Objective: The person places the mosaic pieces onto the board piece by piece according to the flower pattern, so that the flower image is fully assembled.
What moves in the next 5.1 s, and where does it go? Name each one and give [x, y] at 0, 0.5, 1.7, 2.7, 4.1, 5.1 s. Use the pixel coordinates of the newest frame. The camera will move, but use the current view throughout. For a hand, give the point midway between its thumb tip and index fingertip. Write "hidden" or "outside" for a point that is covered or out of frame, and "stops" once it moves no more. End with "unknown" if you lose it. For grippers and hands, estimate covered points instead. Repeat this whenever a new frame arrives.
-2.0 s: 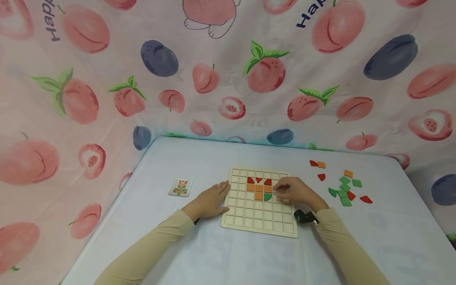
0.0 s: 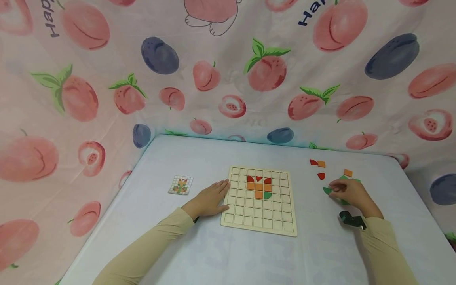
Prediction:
green quarter-circle tile: [327, 191] [325, 191] [320, 189] [269, 186] [250, 194] [250, 194]
right hand: [329, 192] [327, 193] [322, 191] [271, 188] [253, 195] [265, 191]

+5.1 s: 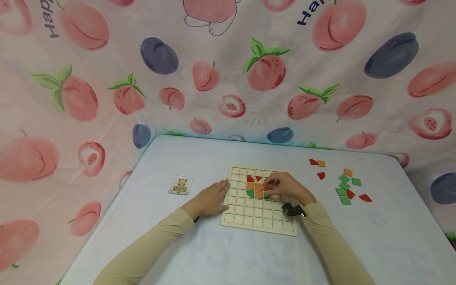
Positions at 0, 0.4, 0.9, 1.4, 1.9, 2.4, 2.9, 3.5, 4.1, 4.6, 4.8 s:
green square tile: [346, 200] [346, 200] [346, 200] [346, 200] [345, 201] [340, 201] [339, 201] [340, 201] [335, 199] [314, 193] [299, 192]
right hand: [265, 190] [285, 186] [321, 188] [344, 197] [348, 202] [341, 202] [341, 203] [342, 204] [337, 202] [316, 195] [300, 195]

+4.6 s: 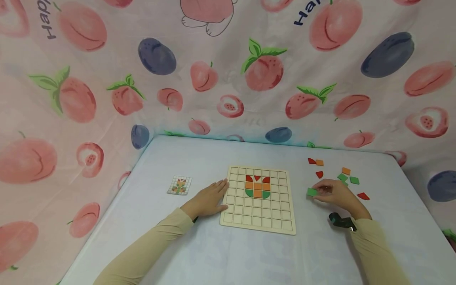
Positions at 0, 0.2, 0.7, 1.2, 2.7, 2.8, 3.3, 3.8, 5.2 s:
green square tile: [312, 192] [297, 192] [271, 195] [260, 201] stops
right hand: [314, 194] [299, 194] [274, 197] [262, 202] [260, 204] [260, 204] [269, 197] [303, 183] [319, 177]

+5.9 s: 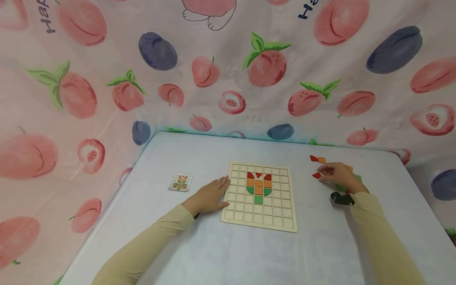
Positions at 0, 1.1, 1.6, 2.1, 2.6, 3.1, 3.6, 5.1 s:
red quarter-circle tile: [317, 176] [318, 180] [318, 182] [318, 182] [316, 181] [315, 181] [297, 183] [272, 200]
right hand: [319, 176] [318, 180] [320, 182] [318, 183] [317, 183] [315, 183] [299, 185] [271, 202]

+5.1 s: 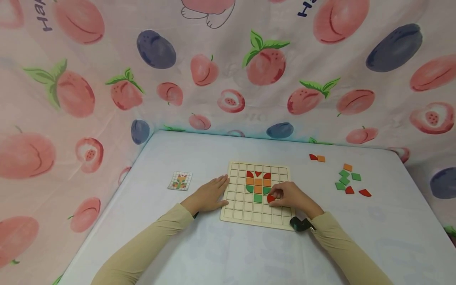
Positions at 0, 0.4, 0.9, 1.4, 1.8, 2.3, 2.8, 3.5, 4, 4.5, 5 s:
right hand: [271, 201] [271, 201] [271, 200] [270, 200] [270, 201] [272, 200] [281, 191] [315, 159] [314, 158] [308, 163] [303, 163]

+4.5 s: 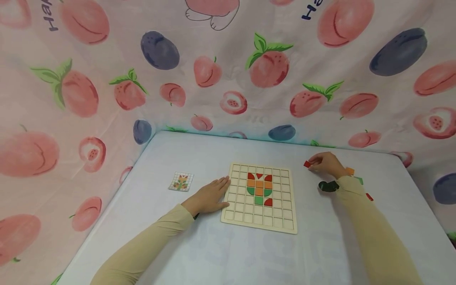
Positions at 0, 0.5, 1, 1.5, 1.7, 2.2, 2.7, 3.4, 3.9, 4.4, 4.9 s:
red quarter-circle tile: [307, 164] [307, 163] [307, 165] [307, 166] [305, 166] [291, 168] [263, 184] [250, 195] [250, 199] stops
right hand: [309, 166] [305, 165] [306, 167] [307, 168] [306, 167] [291, 170] [264, 185] [250, 198] [255, 201] [257, 203] [270, 196]

